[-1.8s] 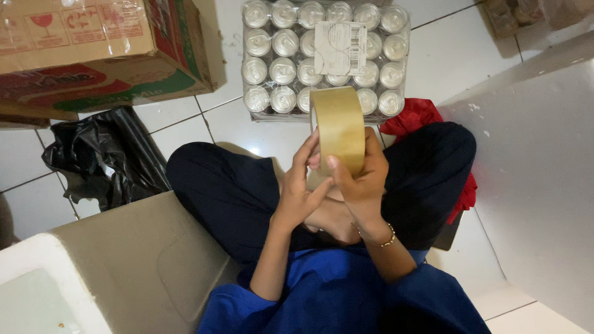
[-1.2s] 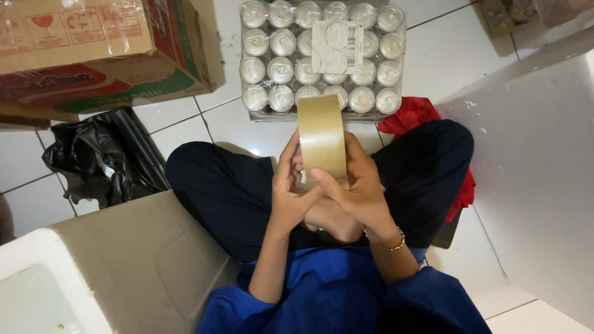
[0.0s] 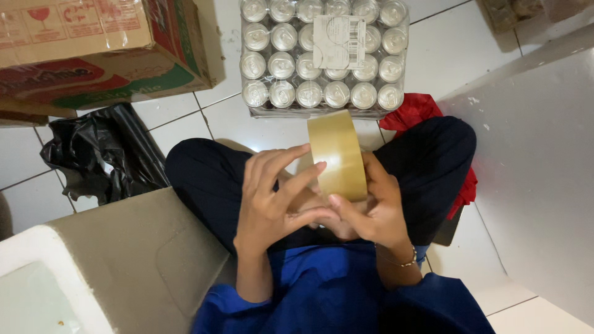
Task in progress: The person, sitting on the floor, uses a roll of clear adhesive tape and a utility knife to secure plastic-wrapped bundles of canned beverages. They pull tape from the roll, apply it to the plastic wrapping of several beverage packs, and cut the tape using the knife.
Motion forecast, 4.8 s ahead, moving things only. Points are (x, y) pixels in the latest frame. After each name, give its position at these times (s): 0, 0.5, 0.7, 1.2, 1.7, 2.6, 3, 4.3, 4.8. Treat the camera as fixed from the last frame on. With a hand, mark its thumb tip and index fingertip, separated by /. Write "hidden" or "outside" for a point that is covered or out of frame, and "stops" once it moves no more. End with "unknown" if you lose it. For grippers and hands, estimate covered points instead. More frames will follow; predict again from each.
roll of clear yellowish adhesive tape: (337, 156) (342, 166) (346, 165) (356, 157) (359, 155) (359, 152) (360, 151) (367, 145) (366, 144)
left hand: (338, 219)/(323, 170) (345, 227)/(320, 198) (351, 226)/(326, 194) (334, 199)/(334, 168) (344, 202)/(335, 161) (355, 207)/(342, 180) (354, 202)/(349, 171) (337, 189)/(357, 163) (326, 172)/(357, 168)
right hand: (333, 205)/(344, 167) (339, 211)/(347, 178) (350, 205)/(351, 174) (355, 196)/(361, 158) (350, 190)/(363, 153) (351, 186)/(366, 148) (354, 182)/(368, 158) (343, 200)/(347, 191) (345, 203)/(357, 176)

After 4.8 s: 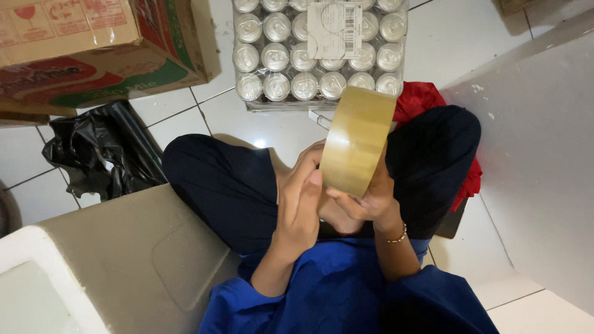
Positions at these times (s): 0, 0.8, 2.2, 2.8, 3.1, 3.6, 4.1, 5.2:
roll of clear yellowish adhesive tape: (358, 141) (356, 135) (356, 129) (355, 130) (349, 134) (344, 120) (343, 118) (342, 114)
left hand: (312, 173)/(346, 168) (315, 171)/(343, 165) (319, 163)/(348, 160) (322, 169)/(350, 154) (317, 168)/(345, 157) (318, 156)/(340, 141) (320, 154)/(340, 136) (321, 147)/(340, 128)
right hand: (340, 200)/(351, 173) (329, 188)/(354, 151) (335, 183)/(371, 134) (346, 184)/(363, 154) (341, 179)/(357, 149) (332, 165)/(356, 119) (331, 163)/(353, 120) (336, 153)/(345, 135)

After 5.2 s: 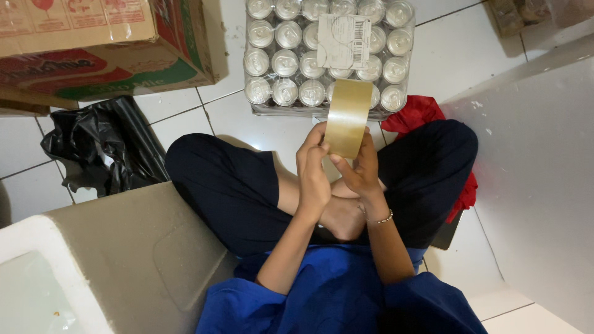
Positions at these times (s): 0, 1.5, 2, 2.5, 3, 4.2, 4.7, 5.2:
roll of clear yellowish adhesive tape: (348, 119) (296, 135) (279, 144) (277, 150) (292, 142) (289, 125) (289, 114) (285, 107)
left hand: (327, 149)/(346, 132) (293, 164)/(302, 131) (309, 183)/(301, 151) (308, 192)/(298, 141) (303, 167)/(307, 133) (271, 99)/(300, 106) (260, 79)/(300, 93) (252, 86)/(291, 88)
right hand: (339, 156)/(349, 139) (327, 164)/(339, 155) (320, 172)/(330, 167) (320, 180)/(324, 182) (329, 183)/(329, 188) (319, 177)/(320, 184) (322, 170)/(322, 176) (331, 159)/(334, 165)

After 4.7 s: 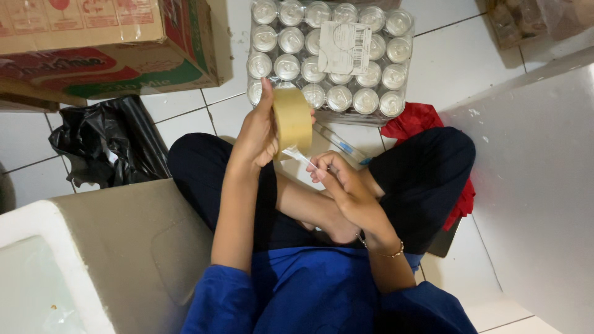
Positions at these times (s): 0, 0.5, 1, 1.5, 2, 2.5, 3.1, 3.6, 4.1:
roll of clear yellowish adhesive tape: (291, 122) (287, 115) (282, 111) (292, 119) (304, 124) (297, 123) (297, 118) stops
left hand: (264, 88)/(302, 102) (256, 94)/(294, 97) (319, 146)/(285, 103) (327, 150)/(301, 112) (342, 159)/(317, 116) (340, 163)/(313, 114) (330, 149)/(308, 116) (320, 130)/(310, 107) (301, 113)/(298, 95)
right hand: (321, 177)/(321, 182) (331, 167)/(334, 172) (343, 149)/(355, 132) (347, 181)/(347, 143) (331, 180)/(348, 150) (328, 172)/(335, 166) (325, 166)/(330, 175) (322, 160)/(330, 175) (332, 160)/(343, 176)

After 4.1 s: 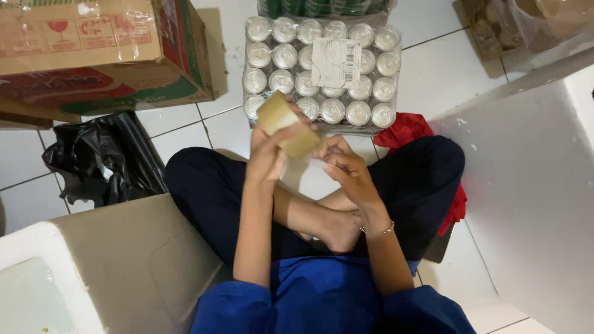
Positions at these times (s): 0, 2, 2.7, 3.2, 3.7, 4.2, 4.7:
roll of clear yellowish adhesive tape: (288, 125) (305, 181) (341, 182) (330, 188) (325, 175) (325, 181) (325, 189)
left hand: (294, 123)/(291, 105) (329, 184)/(317, 184) (370, 256)/(357, 192) (357, 218)/(358, 217) (352, 209)/(342, 210) (343, 221)/(334, 220) (330, 257)/(330, 251)
right hand: (326, 168)/(337, 183) (468, 224)/(449, 214) (391, 223)/(411, 237) (386, 213)/(400, 223) (362, 219)/(386, 183) (410, 212)/(366, 162) (330, 163)/(309, 178)

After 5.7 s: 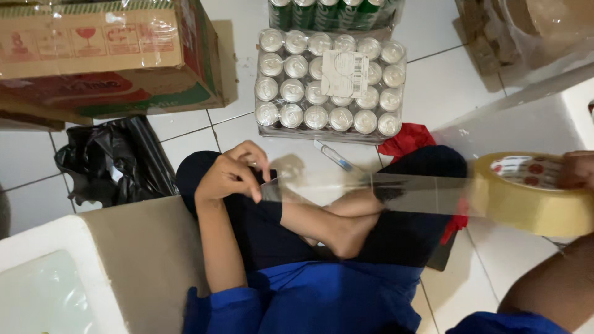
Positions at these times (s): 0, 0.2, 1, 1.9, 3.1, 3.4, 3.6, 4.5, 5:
roll of clear yellowish adhesive tape: (534, 191) (544, 178) (497, 104) (399, 81) (374, 62) (378, 62) (366, 68) (366, 78) (366, 88)
left hand: (260, 200)/(260, 201) (275, 185)/(275, 183) (269, 143)/(263, 129) (228, 103)/(236, 106) (258, 111)/(266, 102) (269, 114)/(271, 110) (266, 118)/(266, 109) (265, 136)/(267, 109) (269, 105)/(262, 90)

